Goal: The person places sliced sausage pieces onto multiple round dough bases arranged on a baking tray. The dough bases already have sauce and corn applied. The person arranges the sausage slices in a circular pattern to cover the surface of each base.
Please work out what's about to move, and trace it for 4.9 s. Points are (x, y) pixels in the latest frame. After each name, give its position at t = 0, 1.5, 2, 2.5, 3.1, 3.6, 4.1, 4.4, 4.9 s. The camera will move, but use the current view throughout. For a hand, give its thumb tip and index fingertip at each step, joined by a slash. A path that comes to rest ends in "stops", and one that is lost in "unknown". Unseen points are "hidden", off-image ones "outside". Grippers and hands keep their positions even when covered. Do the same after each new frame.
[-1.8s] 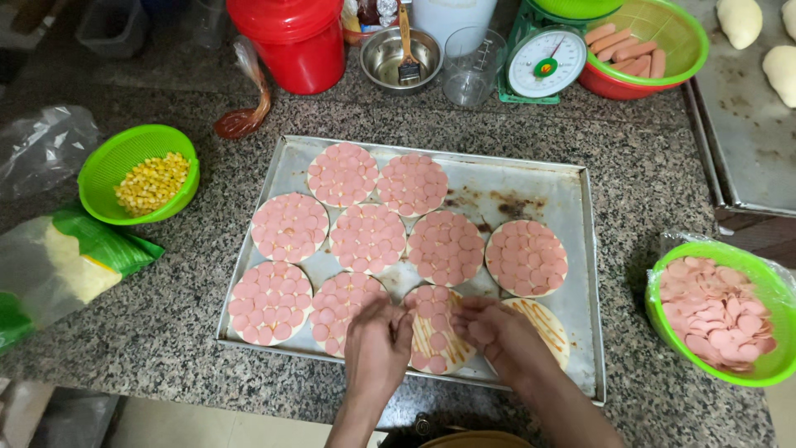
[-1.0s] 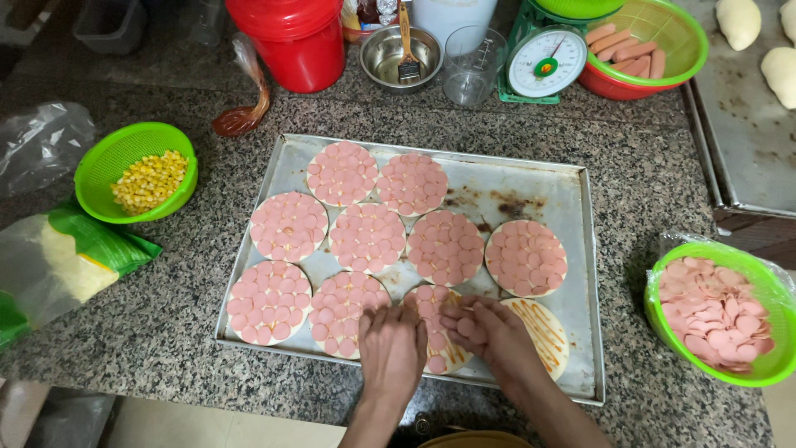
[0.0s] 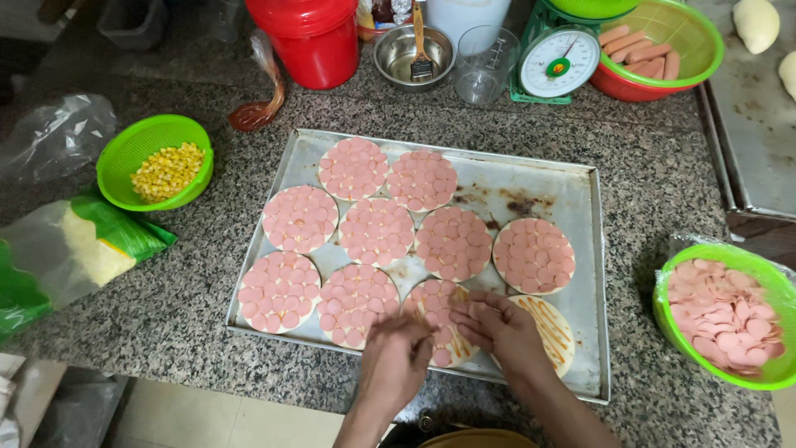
small stack of sausage slices: (473, 324) (483, 322) (461, 312) (459, 322) (460, 324) (454, 321) (462, 310) (466, 313) (459, 318)
left hand: (428, 340)/(439, 334) (425, 306)/(422, 311) (427, 301)/(426, 301) (449, 314)/(453, 309) (451, 316)/(448, 317) (447, 317)/(451, 299) (404, 308)/(411, 308) (417, 323)/(412, 329) (429, 317)/(432, 299)
right hand: (473, 305)/(468, 299) (484, 302)/(471, 304) (461, 310)/(453, 299) (460, 309)/(458, 315) (463, 309)/(461, 312) (453, 315)/(450, 312) (465, 310)/(464, 309) (467, 311)/(465, 309) (460, 318)/(458, 312)

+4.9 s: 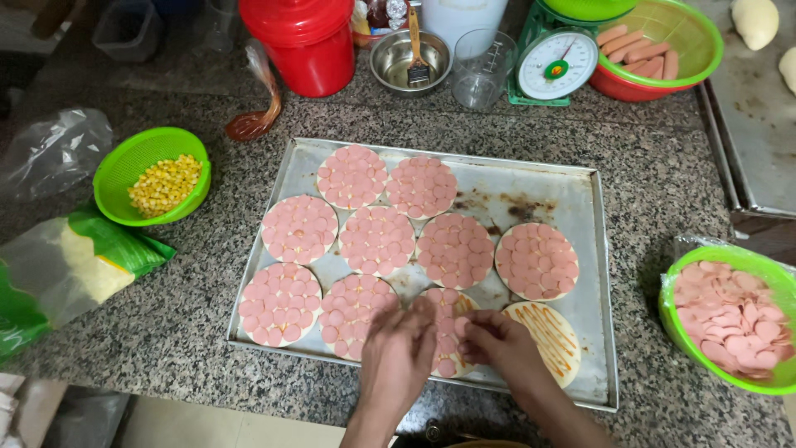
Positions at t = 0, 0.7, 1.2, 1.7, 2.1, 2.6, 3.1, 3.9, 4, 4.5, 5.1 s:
small stack of sausage slices: (463, 329) (504, 335) (502, 334) (521, 342) hidden hidden hidden hidden hidden hidden hidden
handful of sausage slices: hidden hidden hidden hidden hidden hidden hidden hidden hidden (749, 335) (706, 354)
left hand: (431, 329)/(434, 311) (461, 303)/(467, 305) (461, 300)/(456, 283) (448, 297)/(439, 306) (537, 336)/(523, 347) (641, 402)/(631, 408) (674, 403)/(660, 408) (739, 372)/(727, 369) (731, 357)/(734, 340) (742, 353)/(731, 340) (718, 347)/(718, 353)
right hand: (464, 328)/(462, 323) (505, 317)/(497, 311) (505, 316)/(495, 313) (524, 321)/(513, 320) (707, 322)/(694, 308) (663, 321)/(671, 274) (673, 310)/(652, 288) (712, 351)/(713, 312) (713, 348)/(711, 319) (764, 318)/(738, 306) (703, 340)/(679, 328)

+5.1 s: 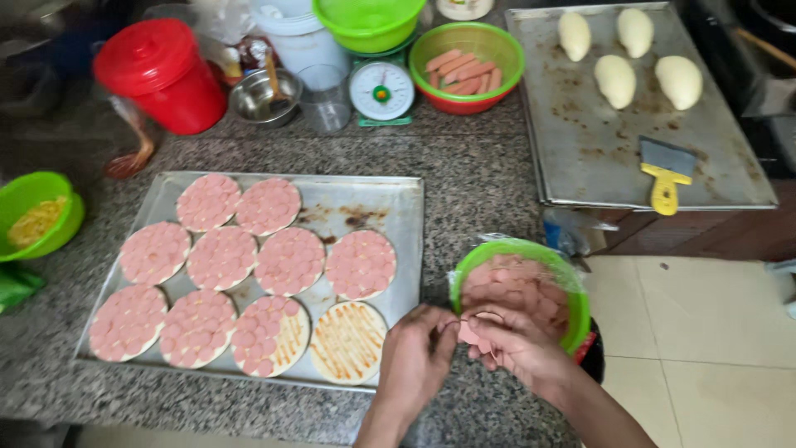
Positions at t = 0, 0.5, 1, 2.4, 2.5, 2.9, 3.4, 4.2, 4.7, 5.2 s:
handful of sausage slices: (479, 336) (371, 341) (327, 335) (339, 329) (338, 330) (361, 316) (375, 330) (377, 336) stops
single sausage slice: hidden hidden hidden hidden hidden (327, 370) (337, 374) (349, 376) (350, 377) hidden
left hand: (453, 326)/(455, 332) (337, 340)/(328, 352) (303, 335)/(297, 346) (297, 322)/(295, 312) (295, 320)/(292, 308) (305, 328)/(304, 335) (338, 369)/(335, 377) (354, 373)/(348, 373) (354, 373)/(349, 374) (299, 339)/(308, 365)
right hand: (472, 324)/(462, 315) (357, 336)/(355, 341) (322, 330)/(319, 324) (327, 320)/(324, 317) (323, 321)/(323, 317) (364, 309)/(362, 308) (374, 321)/(371, 318) stops

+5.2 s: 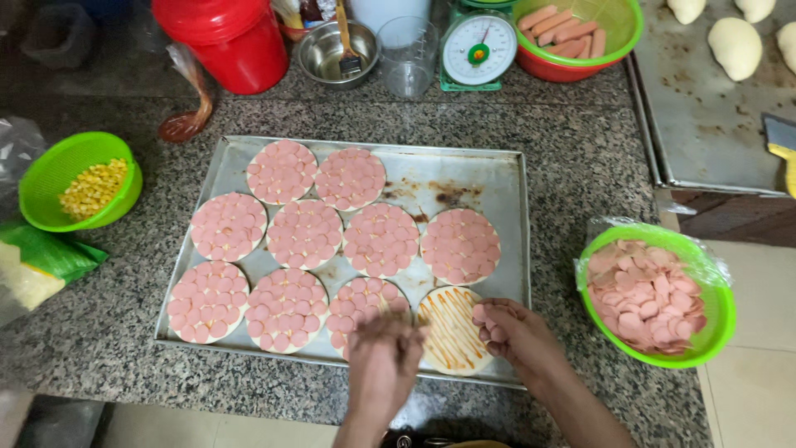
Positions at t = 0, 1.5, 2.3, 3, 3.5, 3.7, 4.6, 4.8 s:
handful of sausage slices: (488, 324) (440, 343) (450, 336) (427, 335) (428, 336) (440, 334) (421, 331) (420, 326)
left hand: (422, 326)/(423, 351) (372, 329)/(372, 342) (396, 333)/(382, 319) (405, 337)/(406, 326) (389, 341)/(394, 347) (359, 333)/(350, 367) (387, 335)/(394, 333) (395, 326)/(402, 307)
right hand: (484, 309)/(479, 307) (433, 322)/(422, 326) (442, 312)/(429, 319) (429, 321)/(421, 324) (424, 327)/(419, 327) (433, 318)/(426, 327) (417, 329)/(412, 320) (414, 322)/(409, 318)

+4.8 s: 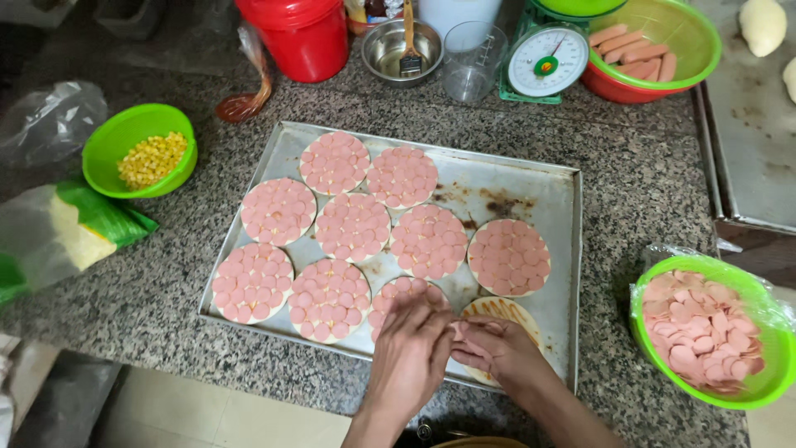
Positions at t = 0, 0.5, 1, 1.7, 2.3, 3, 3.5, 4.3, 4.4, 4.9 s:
handful of sausage slices: (464, 333) (465, 331) (476, 325) (462, 328) (480, 331) (472, 328) (473, 341) (475, 331) (475, 331) (469, 334)
left hand: (447, 332)/(455, 313) (451, 324)/(450, 310) (432, 309)/(430, 309) (445, 315)/(448, 319) (427, 316)/(433, 320) (431, 313)/(422, 304) (451, 329)/(457, 320) (409, 316)/(415, 326) (402, 318)/(403, 337) (420, 332)/(415, 319)
right hand: (459, 329)/(453, 324) (460, 326)/(451, 322) (472, 322)/(470, 315) (465, 326)/(461, 318) (479, 307)/(465, 320) (467, 324)/(465, 320) (470, 320)/(465, 322) (473, 320)/(475, 319) (470, 318)/(469, 320) (468, 325)/(461, 323)

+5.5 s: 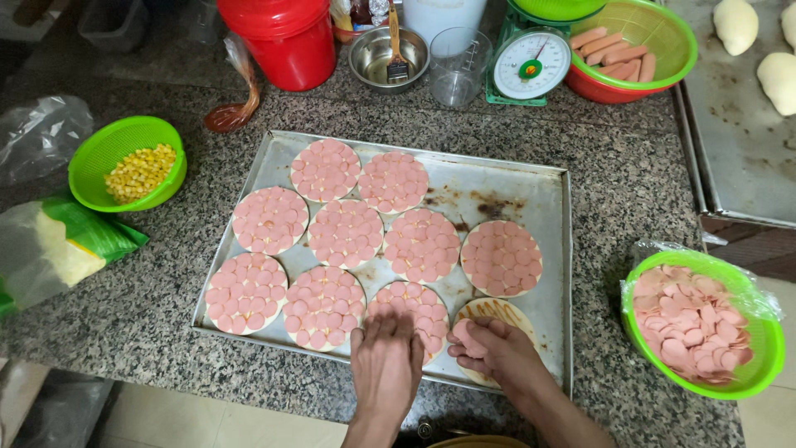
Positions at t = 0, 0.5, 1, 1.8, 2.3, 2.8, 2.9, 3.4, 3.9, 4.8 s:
handful of sausage slices: (469, 337) (488, 358) (540, 372) (538, 328) (537, 335) (523, 340) (522, 339) (533, 351) (532, 357) hidden
left hand: (417, 336)/(410, 318) (475, 361)/(473, 358) (528, 366)/(523, 379) (490, 303)/(478, 319) (494, 303)/(487, 295) (506, 310)/(505, 316) (517, 322)/(517, 318) (498, 321)/(503, 315) (493, 322)/(485, 325) (538, 370)/(535, 365)
right hand: (468, 325)/(463, 326) (482, 343)/(470, 340) (534, 353)/(524, 353) (542, 313)/(529, 315) (533, 325)/(520, 325) (524, 335)/(514, 332) (519, 335)/(510, 328) (529, 339)/(515, 336) (525, 342)/(516, 342) (505, 387)/(510, 394)

